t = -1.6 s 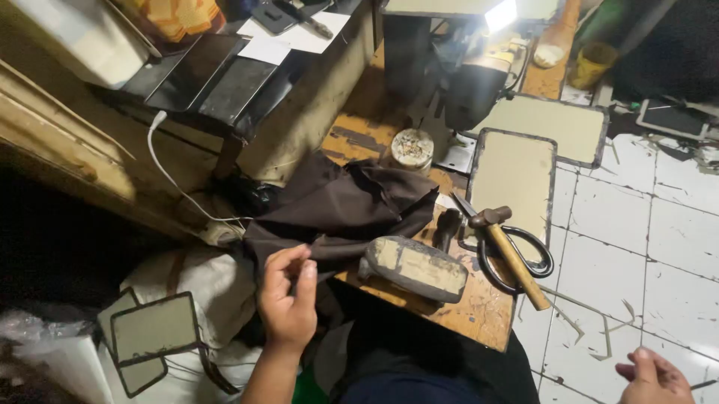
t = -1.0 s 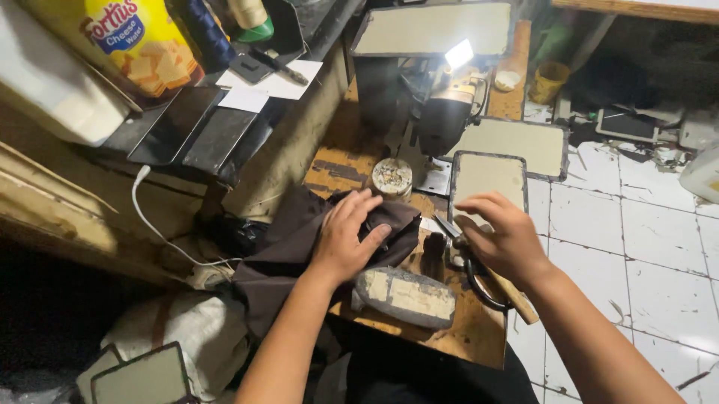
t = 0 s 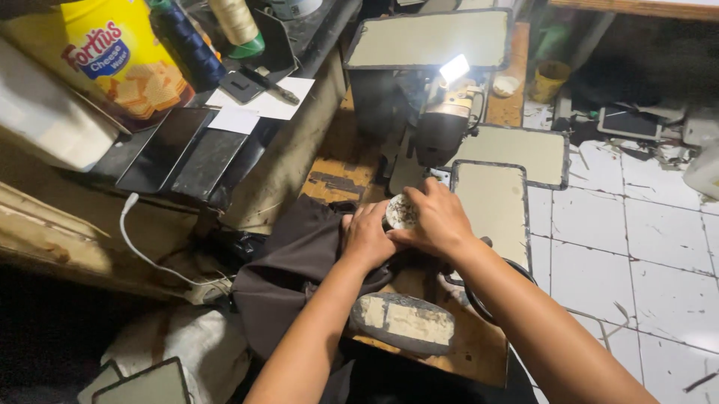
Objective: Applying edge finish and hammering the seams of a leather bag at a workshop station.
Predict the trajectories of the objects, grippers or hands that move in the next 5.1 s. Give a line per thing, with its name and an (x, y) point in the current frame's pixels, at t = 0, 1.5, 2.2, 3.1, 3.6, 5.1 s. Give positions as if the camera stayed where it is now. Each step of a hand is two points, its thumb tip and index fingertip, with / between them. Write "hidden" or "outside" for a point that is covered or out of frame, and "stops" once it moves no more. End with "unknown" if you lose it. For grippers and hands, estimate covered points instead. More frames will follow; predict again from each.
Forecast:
dark brown bag piece: (294, 264) (294, 264) (306, 257) (297, 348) outside (367, 371)
speckled white jar lid: (402, 211) (476, 211) (479, 223) stops
left hand: (396, 237)/(393, 203) (407, 249)/(381, 193) (343, 279)/(343, 273) (265, 286)/(253, 297) (258, 374)/(270, 365) (361, 257)/(348, 269)
right hand: (395, 236)/(407, 194) (468, 222)/(480, 199) (459, 295)/(445, 286) outside/(444, 376) outside (441, 327)/(424, 314)

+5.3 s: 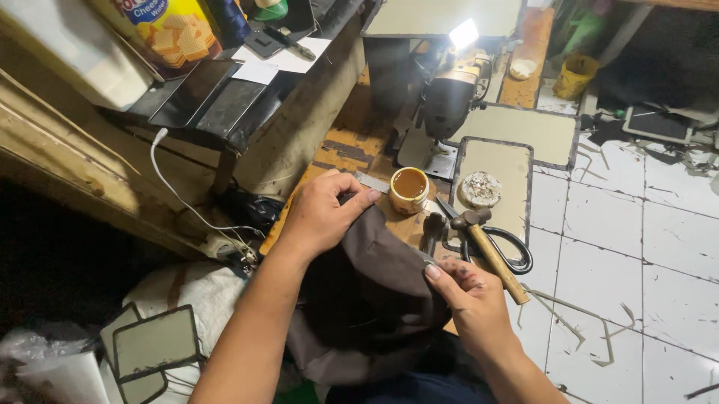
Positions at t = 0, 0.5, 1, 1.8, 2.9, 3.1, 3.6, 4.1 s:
dark brown bag piece: (362, 294) (372, 308) (377, 307) (355, 288) (330, 273) (332, 274) (330, 261) (299, 264)
iron cobbler's anvil with padded top: (425, 254) (425, 254) (401, 249) (400, 234) (378, 246) (379, 238) stops
left hand: (376, 192)/(363, 203) (364, 243)/(352, 240) (364, 246)/(365, 253) (359, 212)/(350, 226) (370, 193)/(369, 189) (372, 194)/(348, 174) (373, 248)/(355, 198) (375, 251)/(341, 190)
right hand: (429, 269)/(421, 277) (430, 270)/(429, 272) (428, 266)/(435, 288) (404, 263)/(398, 271) (383, 283)/(397, 290) (386, 283)/(400, 290) (385, 288)/(399, 295) (352, 193)/(350, 176)

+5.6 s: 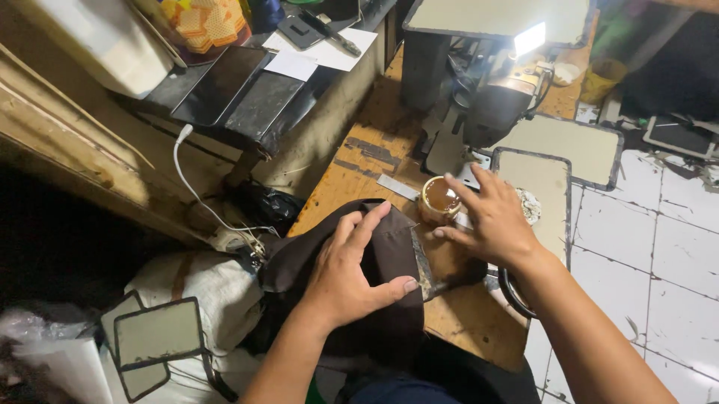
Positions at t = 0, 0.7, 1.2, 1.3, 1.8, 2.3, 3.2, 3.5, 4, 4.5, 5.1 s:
dark brown bag piece: (354, 278) (352, 279) (351, 284) (351, 284) (347, 282) (347, 284) (352, 280) (358, 292) (359, 302) (356, 289) (344, 278)
left hand: (410, 288)/(386, 204) (409, 286)/(382, 206) (410, 284)/(389, 211) (409, 285)/(388, 212) (411, 287)/(388, 210) (411, 289)/(389, 210) (400, 286)/(386, 209) (384, 241)/(384, 209) (375, 224)/(374, 208) (376, 201)/(372, 190) (403, 300)/(392, 219)
right hand: (442, 230)/(445, 176) (448, 229)/(457, 204) (449, 233)/(459, 206) (450, 231)/(459, 207) (461, 242)/(462, 196) (427, 256)/(408, 221) (434, 292)/(416, 285) (436, 324)/(420, 305) (412, 341)/(443, 339) (422, 313)/(452, 305) (422, 299)/(428, 249)

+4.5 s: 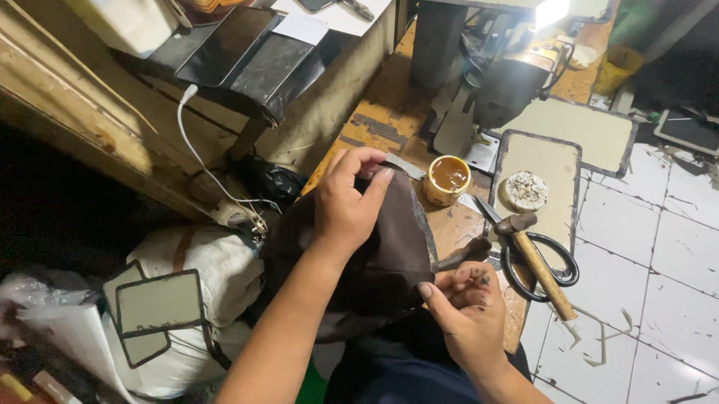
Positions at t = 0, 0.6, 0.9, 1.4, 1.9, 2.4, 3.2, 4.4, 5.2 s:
dark brown bag piece: (362, 260) (352, 247) (354, 247) (353, 244) (351, 248) (363, 268) (363, 253) (352, 235) (354, 239)
left hand: (387, 171)/(383, 160) (409, 272)/(403, 190) (408, 272)/(404, 188) (409, 271)/(404, 188) (409, 269)/(399, 190) (383, 189)/(383, 183) (369, 157)/(367, 146) (420, 261)/(403, 203) (421, 262)/(404, 203)
right hand: (426, 287)/(457, 280) (429, 271)/(438, 220) (433, 277)/(425, 245) (424, 311)/(430, 263) (418, 326)/(452, 301) (418, 306)/(450, 305) (427, 282)/(461, 283) (439, 204)/(453, 166) (458, 211)/(467, 187)

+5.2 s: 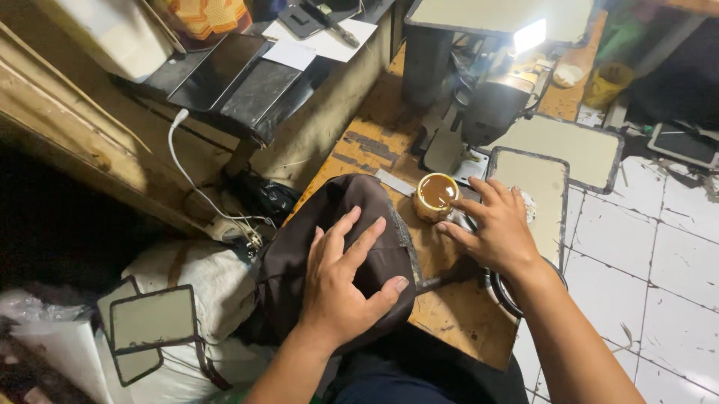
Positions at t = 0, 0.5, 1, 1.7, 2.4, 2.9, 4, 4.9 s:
dark brown bag piece: (335, 260) (341, 261) (356, 252) (359, 243) stops
left hand: (401, 282)/(384, 224) (398, 281)/(382, 223) (393, 279)/(377, 223) (384, 278)/(369, 222) (385, 280)/(364, 223) (390, 277)/(370, 222) (392, 276)/(372, 220) (387, 280)/(366, 224)
right hand: (442, 230)/(451, 206) (440, 229)/(454, 208) (479, 310)/(526, 274) (451, 328)/(489, 306) (448, 332)/(489, 305) (452, 327)/(485, 302) stops

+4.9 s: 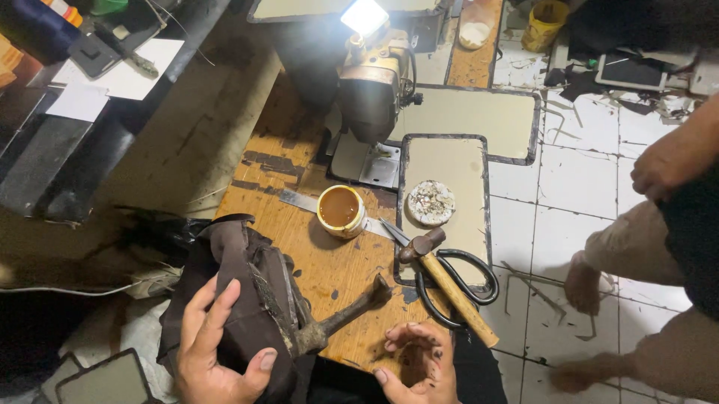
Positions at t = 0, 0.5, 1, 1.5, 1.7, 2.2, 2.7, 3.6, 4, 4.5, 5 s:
dark brown bag piece: (234, 312) (237, 309) (236, 310) (236, 311) (237, 311) (232, 330) (191, 356) (186, 352) (182, 359) (199, 347) (151, 376)
left hand: (273, 349)/(234, 288) (271, 348)/(234, 287) (272, 346)/(235, 286) (272, 347)/(234, 286) (274, 347)/(235, 287) (279, 348)/(242, 288) (277, 362)/(242, 288) (269, 363)/(229, 287) (229, 353)/(228, 288) (218, 337)/(216, 333) (169, 299)/(171, 295)
right hand: (380, 369)/(412, 331) (381, 371)/(414, 332) (380, 370)/(413, 329) (381, 370)/(413, 330) (381, 371)/(414, 329) (384, 363)/(411, 328) (284, 343)/(260, 303) (289, 356)/(263, 353) (293, 397)/(276, 368) (286, 384)/(327, 323) outside

